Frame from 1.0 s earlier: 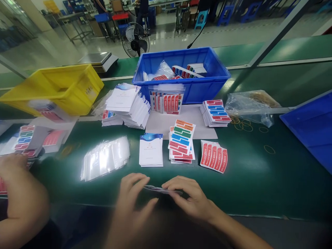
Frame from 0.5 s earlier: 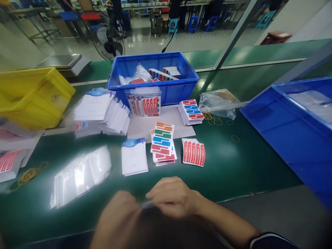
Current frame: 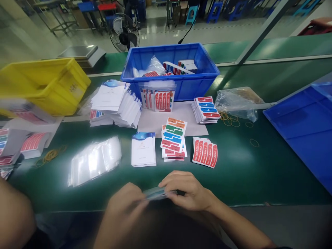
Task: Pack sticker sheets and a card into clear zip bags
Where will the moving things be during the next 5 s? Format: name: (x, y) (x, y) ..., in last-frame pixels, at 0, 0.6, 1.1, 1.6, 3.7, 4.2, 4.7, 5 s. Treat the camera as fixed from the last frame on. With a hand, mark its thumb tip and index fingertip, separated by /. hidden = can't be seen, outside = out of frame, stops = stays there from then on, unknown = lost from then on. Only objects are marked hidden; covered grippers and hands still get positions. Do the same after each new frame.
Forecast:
filled zip bag of stickers: (155, 194) (155, 193) (151, 126) (160, 100) stops
red sticker sheet: hidden hidden hidden hidden (206, 152) (208, 152) (157, 185) (143, 185)
left hand: (144, 200)/(146, 203) (153, 201)/(155, 209) (110, 182)/(105, 170) unknown
right hand: (169, 193)/(165, 196) (159, 198)/(156, 203) (152, 110)/(151, 114) (143, 139)/(142, 123) (209, 143)/(210, 137) (220, 144)/(225, 151) (162, 164)/(167, 168) (151, 182)/(145, 164)

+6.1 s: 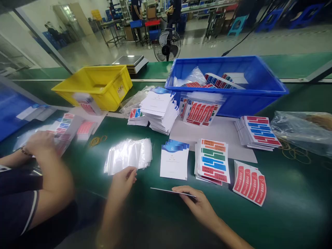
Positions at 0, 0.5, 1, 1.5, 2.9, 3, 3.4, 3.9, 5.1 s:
white and blue card: hidden hidden hidden hidden hidden hidden (243, 216) (232, 215) (234, 216)
multicolour sticker sheet: (173, 192) (176, 197) (180, 197) (178, 197) (194, 194) (200, 202) (215, 202) (214, 208) (217, 212)
red sticker sheet: (173, 192) (184, 215) (187, 217) (186, 216) (194, 205) (199, 205) (208, 208) (210, 224) (213, 227)
clear zip bag: (130, 158) (176, 192) (180, 189) (185, 196) (146, 189) (126, 194) (160, 187) (169, 197) (171, 198)
left hand: (136, 170)/(138, 172) (183, 210)/(175, 220) (185, 212)/(177, 223) (184, 210)/(192, 216) (145, 197)/(144, 204) (127, 203)/(126, 209) (162, 196)/(164, 198) (185, 201)/(188, 209) (187, 204)/(190, 209)
right hand: (182, 194)/(175, 192) (185, 208)/(178, 209) (188, 207)/(187, 218) (188, 208)/(186, 219) (206, 206)/(206, 181) (211, 211)/(222, 184) (218, 210)/(206, 203) (219, 224)/(210, 229) (224, 228)/(212, 224)

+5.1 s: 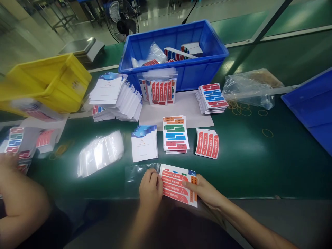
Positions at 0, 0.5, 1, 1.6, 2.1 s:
white and blue card: (191, 173) (191, 176) (182, 175) (166, 171) hidden
multicolour sticker sheet: (179, 174) (178, 175) (170, 175) (164, 183) (153, 177)
red sticker sheet: (176, 187) (176, 188) (169, 189) (160, 189) (149, 188)
clear zip bag: (141, 177) (142, 176) (140, 178) (148, 181) (151, 184)
left hand: (158, 177)/(160, 180) (161, 178)/(163, 180) (159, 181)/(162, 184) (158, 185)/(162, 189) (153, 190)/(153, 184)
right hand: (182, 185)/(178, 185) (181, 186)/(178, 186) (173, 180)/(169, 187) (166, 191)/(166, 177) (161, 183)/(162, 188)

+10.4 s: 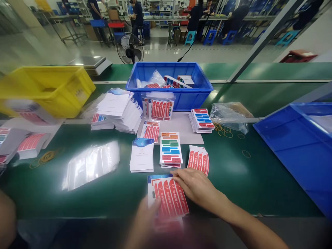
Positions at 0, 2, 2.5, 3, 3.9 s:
red sticker sheet: (151, 132) (153, 132) (156, 119) (161, 111) (161, 111)
clear zip bag: (150, 132) (152, 132) (155, 117) (160, 109) (160, 109)
multicolour sticker sheet: (152, 192) hidden hidden hidden (155, 184)
red sticker sheet: (170, 198) hidden hidden hidden (155, 185)
right hand: (176, 176)/(175, 181) (159, 120)/(160, 121) (163, 106)/(163, 108) (170, 127)/(166, 122) (160, 187)/(155, 185)

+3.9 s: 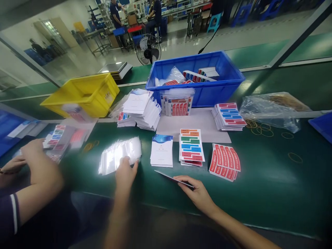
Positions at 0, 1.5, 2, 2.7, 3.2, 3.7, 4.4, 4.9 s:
white and blue card: hidden (182, 176) (185, 173) (204, 185) (221, 196) (215, 195) (209, 186) (207, 183)
multicolour sticker sheet: (174, 179) (169, 177) (173, 175) (194, 187) (202, 184) (199, 190) (195, 183) (193, 182)
red sticker sheet: (174, 180) (176, 192) (176, 189) (194, 187) (197, 194) (198, 205) (195, 198) (195, 199)
clear zip bag: (124, 154) (164, 169) (155, 180) (121, 179) (158, 182) (160, 185) (161, 183) (163, 183)
left hand: (134, 161)/(131, 160) (171, 189)/(174, 191) (172, 194)/(172, 202) (119, 186)/(119, 191) (171, 186)/(172, 195) (177, 188)/(180, 195) (180, 189)/(183, 192) (180, 191)/(183, 194)
right hand: (180, 182)/(175, 180) (176, 186)/(175, 193) (178, 186)/(178, 192) (201, 193)/(202, 170) (201, 194)/(194, 189) (202, 202)/(195, 196) (196, 194)/(192, 192) (194, 187)/(187, 188)

